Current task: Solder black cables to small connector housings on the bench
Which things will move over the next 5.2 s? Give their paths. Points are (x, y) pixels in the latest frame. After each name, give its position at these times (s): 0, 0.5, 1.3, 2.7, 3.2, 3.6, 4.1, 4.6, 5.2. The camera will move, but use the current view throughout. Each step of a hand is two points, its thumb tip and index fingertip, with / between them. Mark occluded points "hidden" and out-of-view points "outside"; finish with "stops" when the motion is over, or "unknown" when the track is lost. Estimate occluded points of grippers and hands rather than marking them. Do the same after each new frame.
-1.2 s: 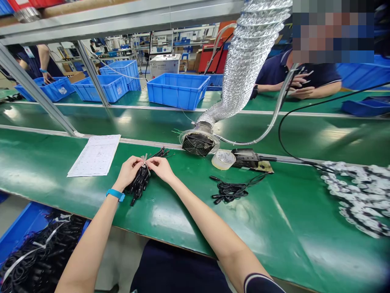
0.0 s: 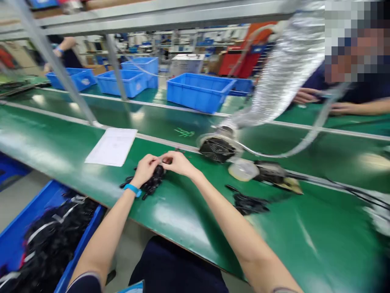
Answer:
black cable bundle: (154, 178) (159, 181) (148, 172) (155, 177) (153, 175) (153, 174) (156, 174) (156, 175) (152, 175)
red-handled cutting pliers: hidden hidden hidden outside (109, 189) (115, 180) (147, 170) (151, 166) (144, 166)
white tie strip: (160, 161) (161, 171) (155, 159) (158, 167) (161, 163) (160, 162) (158, 162) (159, 161) (155, 162)
left hand: (161, 160)/(162, 163) (81, 187)/(84, 193) unknown
right hand: (166, 163)/(164, 162) (162, 172)/(166, 172) (162, 162)/(160, 164) (164, 166)/(162, 169) (166, 163)/(165, 167) (164, 163)/(163, 166) (164, 162)/(164, 166) (165, 161)/(165, 165) (162, 162)/(161, 165)

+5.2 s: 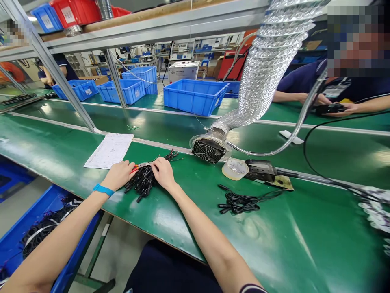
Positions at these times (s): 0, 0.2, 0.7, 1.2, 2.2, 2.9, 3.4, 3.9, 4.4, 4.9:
black cable bundle: (144, 177) (145, 177) (146, 177) (145, 178) (145, 178) (145, 178) (145, 178) (145, 178) (145, 178) (126, 173)
red-handled cutting pliers: (135, 168) (137, 168) (137, 168) (114, 168) (105, 174) stops
white tie strip: (146, 164) (148, 163) (148, 163) (160, 158) (121, 228) hidden hidden hidden hidden hidden
black cable bundle with white band: hidden hidden hidden hidden hidden hidden hidden (158, 214) (197, 210) (199, 214)
left hand: (137, 171)/(132, 169) (139, 169)/(134, 166) (139, 170)/(133, 169) (116, 173)/(109, 171) (126, 199)/(132, 197) unknown
right hand: (152, 164)/(152, 168) (156, 162)/(154, 166) (155, 162)/(154, 167) (160, 158)/(160, 162) (127, 187)/(125, 185) (171, 188)/(169, 188) (170, 196)/(166, 196) (170, 186)/(155, 181) (195, 172)/(189, 169) (196, 176)/(192, 172)

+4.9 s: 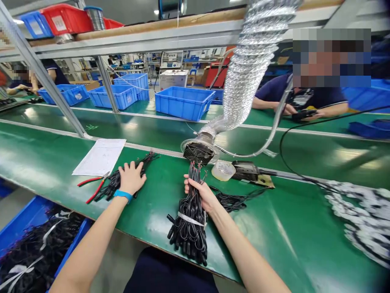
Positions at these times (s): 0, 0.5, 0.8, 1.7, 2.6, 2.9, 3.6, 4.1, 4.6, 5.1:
black cable bundle with white band: (191, 216) (180, 206) stops
left hand: (143, 175)/(141, 164) (172, 159)/(171, 157) (173, 163)/(170, 157) (172, 161)/(171, 157) (170, 161)/(172, 159) (169, 161)/(168, 163) (171, 163)/(172, 159) (168, 164)/(170, 159) (170, 164)/(169, 166) (174, 166)/(174, 167)
right hand: (187, 179)/(184, 176) (170, 167)/(168, 168) (171, 167)/(169, 167) (170, 168)/(172, 169) (171, 167)/(172, 167) (171, 167)/(171, 167) (172, 167)/(170, 168) (173, 166)/(171, 166) stops

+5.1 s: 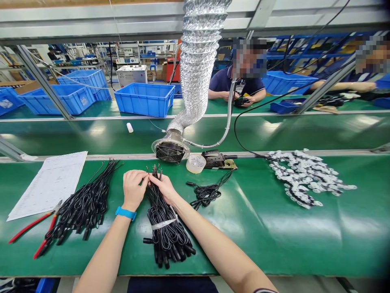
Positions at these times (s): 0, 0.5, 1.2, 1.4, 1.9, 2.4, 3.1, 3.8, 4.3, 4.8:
left hand: (148, 176)/(149, 178) (141, 172)/(142, 174) (145, 173)/(147, 170) (147, 175)/(148, 173) (144, 171)/(146, 168) (144, 172)/(145, 173) (147, 176)/(148, 175) (148, 175)/(147, 175) (148, 173)/(150, 171) (149, 173)/(148, 169)

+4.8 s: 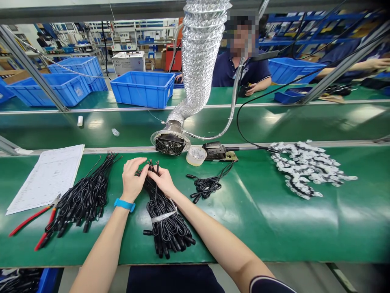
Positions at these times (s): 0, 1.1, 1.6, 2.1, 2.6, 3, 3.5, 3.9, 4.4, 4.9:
left hand: (147, 166)/(147, 162) (146, 166)/(147, 163) (143, 165)/(141, 159) (141, 165)/(137, 164) (143, 167)/(144, 162) (148, 168)/(148, 170) (150, 169)/(151, 166) (149, 167)/(148, 170) (147, 165)/(147, 161) (150, 166)/(149, 162)

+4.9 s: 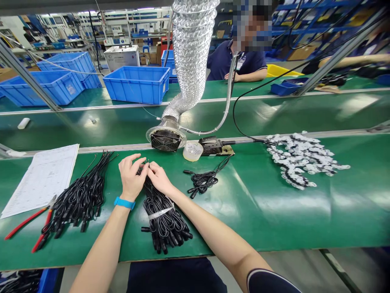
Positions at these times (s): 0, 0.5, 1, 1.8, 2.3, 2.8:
black cable bundle with white band: (160, 211) (161, 210) (162, 209) (161, 215) (127, 207) (118, 205)
left hand: (145, 164)/(145, 160) (147, 164)/(148, 161) (149, 186)/(144, 178) (163, 223)/(147, 197) (130, 223)/(127, 198) (130, 218)/(109, 198)
right hand: (145, 167)/(145, 176) (145, 168)/(146, 176) (157, 171)/(159, 176) (170, 204)/(173, 208) (149, 191)/(153, 199) (123, 211)/(125, 213)

